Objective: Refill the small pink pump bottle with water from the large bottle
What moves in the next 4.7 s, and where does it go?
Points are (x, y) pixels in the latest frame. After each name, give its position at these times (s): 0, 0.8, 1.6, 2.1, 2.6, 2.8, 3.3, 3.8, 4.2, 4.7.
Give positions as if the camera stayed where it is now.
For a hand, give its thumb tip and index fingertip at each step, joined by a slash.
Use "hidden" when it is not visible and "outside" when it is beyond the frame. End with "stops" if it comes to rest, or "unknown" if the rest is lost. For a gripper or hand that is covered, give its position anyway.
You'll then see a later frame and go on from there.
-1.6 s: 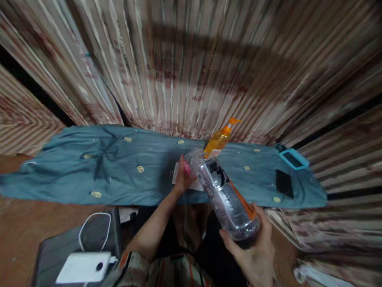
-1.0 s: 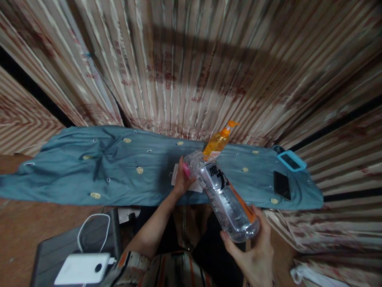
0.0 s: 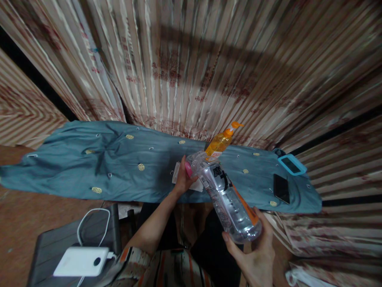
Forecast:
right hand: (225, 230)/(254, 210) (226, 229)/(254, 211) (227, 227)/(255, 212) (228, 229)/(256, 213) (230, 230)/(258, 214) stops

